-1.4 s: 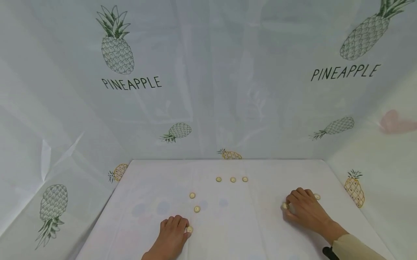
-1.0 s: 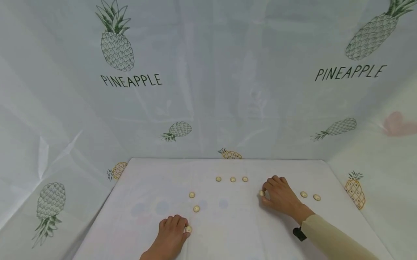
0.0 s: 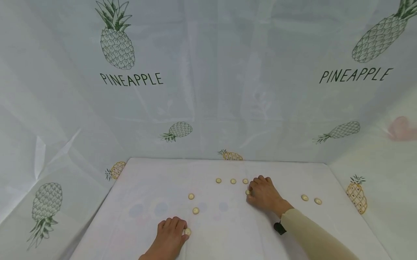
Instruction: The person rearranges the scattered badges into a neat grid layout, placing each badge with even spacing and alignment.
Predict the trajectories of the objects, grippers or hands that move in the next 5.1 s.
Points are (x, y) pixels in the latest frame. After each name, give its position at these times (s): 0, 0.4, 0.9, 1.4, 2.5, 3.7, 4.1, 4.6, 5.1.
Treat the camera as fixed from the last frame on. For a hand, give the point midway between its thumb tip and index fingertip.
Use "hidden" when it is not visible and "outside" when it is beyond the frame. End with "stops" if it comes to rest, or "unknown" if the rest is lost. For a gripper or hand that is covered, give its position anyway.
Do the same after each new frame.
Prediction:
right hand: (253, 196) (253, 196) (253, 196) (253, 196) (273, 193) (312, 201) (310, 201) stops

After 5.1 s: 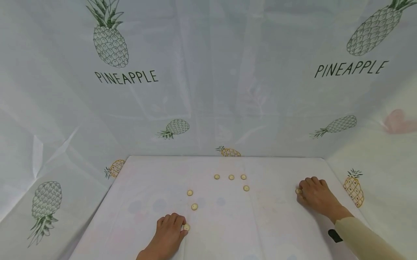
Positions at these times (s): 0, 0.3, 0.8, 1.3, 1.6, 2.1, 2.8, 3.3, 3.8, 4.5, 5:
small round gold badge: (298, 191) (297, 190) (282, 186) (266, 183) (255, 182) (236, 184) (231, 187) stops
right hand: (306, 194) (305, 194) (290, 189) (272, 185) (260, 184) (241, 186) (236, 189) (236, 189) (236, 189) (236, 189) (248, 183)

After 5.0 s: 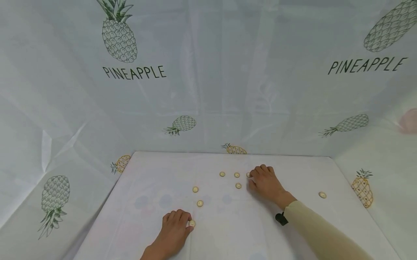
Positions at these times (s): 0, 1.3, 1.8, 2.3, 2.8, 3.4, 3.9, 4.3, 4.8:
small round gold badge: (323, 194) hidden (324, 194) (322, 194) (319, 193) (319, 193) (316, 191) (305, 189) (288, 186)
right hand: (254, 181) (328, 195) (330, 198) (328, 197) (325, 197) (326, 197) (323, 195) (313, 191) (295, 189)

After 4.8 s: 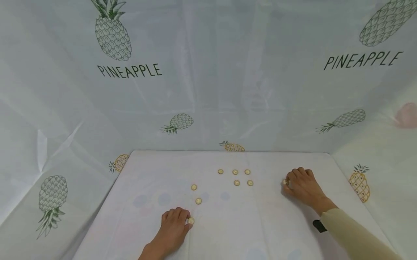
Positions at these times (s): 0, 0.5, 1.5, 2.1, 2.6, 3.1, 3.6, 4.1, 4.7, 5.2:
small round gold badge: (285, 182) (267, 181) (231, 178) (221, 182) stops
right hand: (292, 185) (272, 183) (234, 180) (225, 184) stops

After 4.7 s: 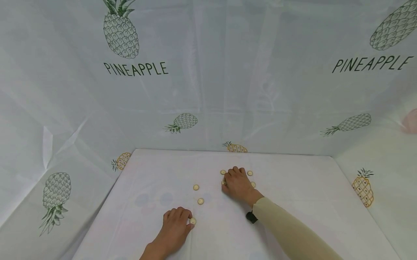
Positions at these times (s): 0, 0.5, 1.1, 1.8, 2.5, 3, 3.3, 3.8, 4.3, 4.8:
small round gold badge: (201, 201) (201, 201) (201, 201) (200, 201) (203, 202) (203, 202) (204, 203) (203, 203) (203, 203) (211, 199)
right hand: (228, 186) (227, 184) (211, 192) (200, 204) (203, 204) (205, 205) (205, 206) (205, 206) (205, 206) (215, 201)

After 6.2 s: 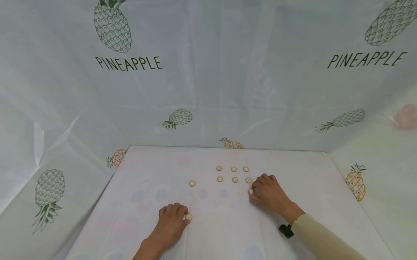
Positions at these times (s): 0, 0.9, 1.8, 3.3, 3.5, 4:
right hand: (256, 194) (255, 197) (254, 197) (249, 189) (240, 184) (209, 180)

